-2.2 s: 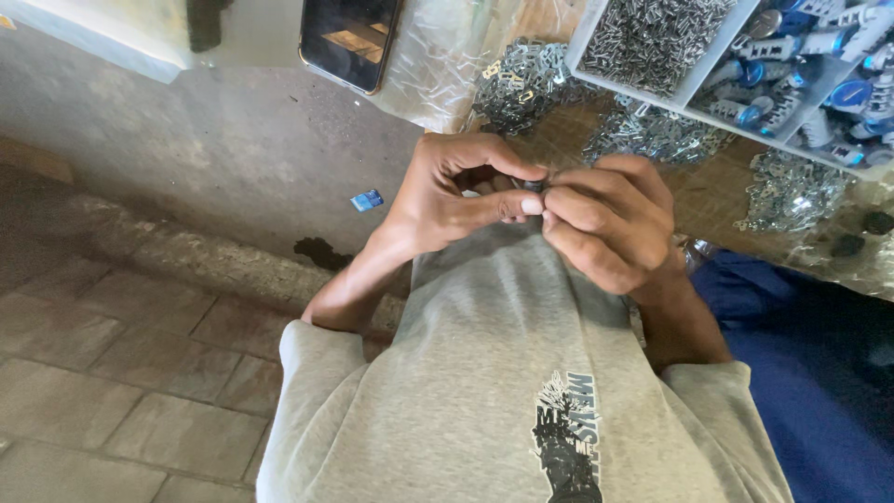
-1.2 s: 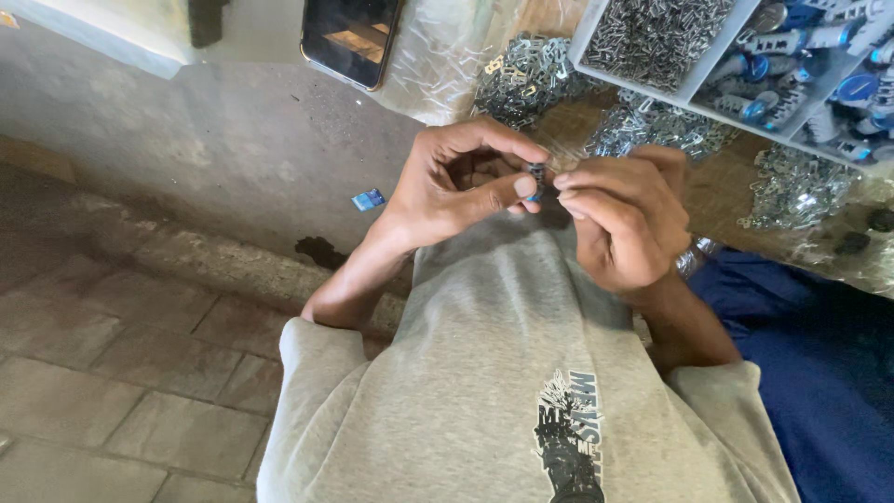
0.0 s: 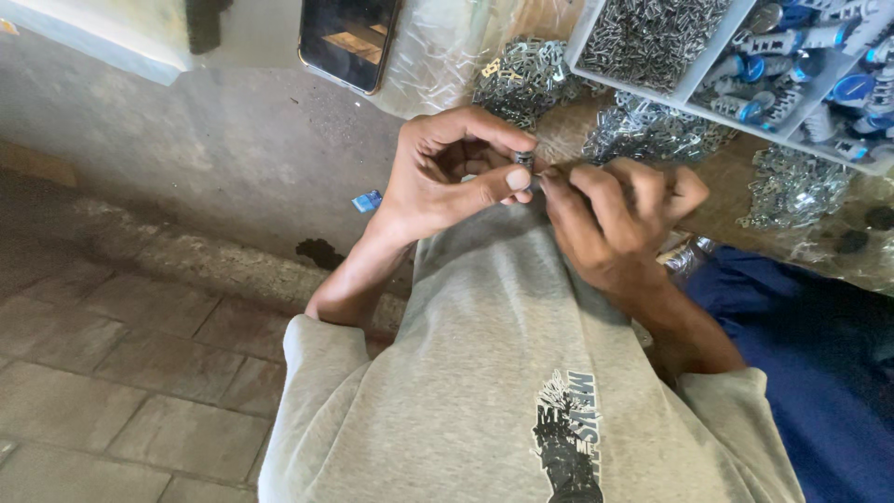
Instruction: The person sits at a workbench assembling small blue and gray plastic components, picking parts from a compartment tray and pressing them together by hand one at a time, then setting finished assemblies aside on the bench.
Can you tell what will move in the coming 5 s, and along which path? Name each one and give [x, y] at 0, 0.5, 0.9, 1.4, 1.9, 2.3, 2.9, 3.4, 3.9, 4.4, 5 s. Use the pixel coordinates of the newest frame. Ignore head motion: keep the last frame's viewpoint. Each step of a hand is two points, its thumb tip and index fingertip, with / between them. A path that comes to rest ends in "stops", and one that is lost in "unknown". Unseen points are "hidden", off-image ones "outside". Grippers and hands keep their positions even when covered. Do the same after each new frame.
gray lock cylinder with blue cap: [524, 170] [557, 190] [594, 245] [589, 206] [643, 237] [661, 229] hidden hidden hidden hidden hidden
gray lock cylinder with blue cap: hidden hidden hidden hidden hidden hidden hidden hidden hidden outside [519, 9]
key with black head: [851, 242] [851, 242] [851, 242] [855, 256] [687, 251] [688, 235] hidden hidden hidden hidden hidden
left hand: [517, 178]/[523, 143] [549, 193]/[564, 166] [580, 251]/[601, 231] [588, 224]/[576, 200] [630, 260]/[644, 231] [624, 243]/[651, 216] [671, 147]/[676, 116] [744, 19]/[751, 33] [811, 64]/[857, 18] [606, 16]/outside [542, 21]/[505, 11]
right hand: [546, 189]/[552, 158] [563, 193]/[586, 211] [615, 262]/[644, 229] [842, 246]/[866, 254] [682, 260]/[660, 214] [690, 289]/[680, 202] outside outside outside [868, 225]/[866, 197] [865, 202]/[880, 194]

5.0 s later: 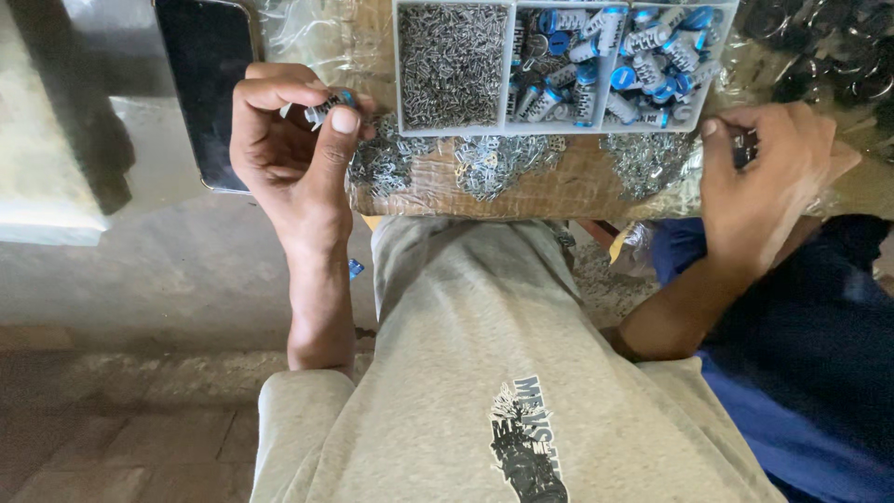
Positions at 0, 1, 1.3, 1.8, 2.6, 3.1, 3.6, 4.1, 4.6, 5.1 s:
gray lock cylinder with blue cap: [330, 106] [343, 102] [334, 108] [361, 99] [431, 92] [454, 101] [458, 110] stops
left hand: [351, 109]/[319, 111] [366, 105]/[336, 103] [352, 113]/[315, 103] [360, 114]/[333, 94] [427, 105]/[416, 75] [445, 111]/[441, 79] [453, 113]/[449, 80] [454, 119]/[449, 83] stops
right hand: [717, 146]/[724, 137] [723, 142]/[728, 134] [732, 127]/[744, 116] [451, 147]/[444, 130] [467, 67]/[500, 76] [467, 82]/[483, 90] [467, 88]/[482, 88] [473, 92]/[484, 89] [467, 101]/[482, 100] [462, 103]/[478, 103]

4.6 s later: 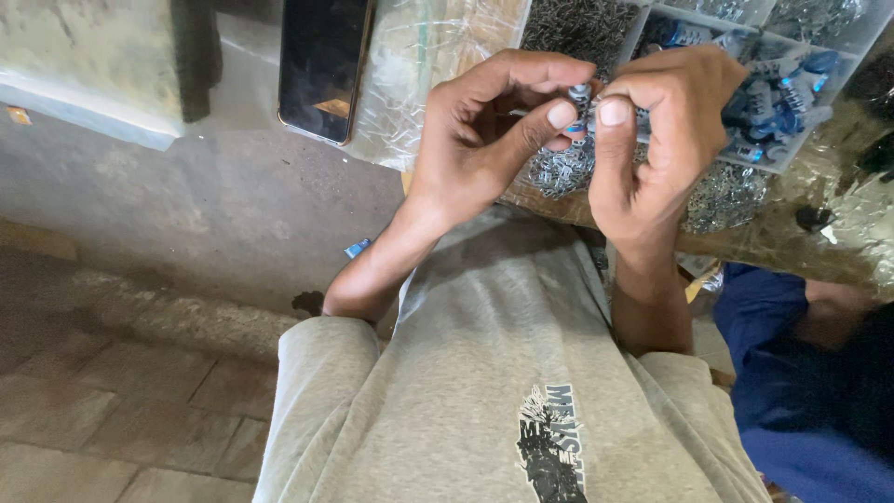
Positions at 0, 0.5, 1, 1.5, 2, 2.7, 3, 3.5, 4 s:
gray lock cylinder with blue cap: [577, 110] [576, 108] [573, 120] [575, 128] [536, 100] [565, 98] [575, 102] [555, 111] [569, 216]
left hand: [565, 114]/[574, 77] [564, 115]/[571, 76] [559, 121]/[567, 89] [563, 134]/[571, 106] [520, 100]/[524, 71] [555, 103]/[560, 75] [560, 114]/[566, 87] [532, 102]/[540, 84] [561, 215]/[563, 191]
right hand: [600, 92]/[610, 96] [592, 93]/[605, 98] [590, 115]/[603, 112] [573, 126]/[600, 128] [582, 78]/[620, 81] [588, 93]/[601, 101] [584, 95]/[602, 103] [830, 214]/[819, 198] [638, 241]/[683, 212]

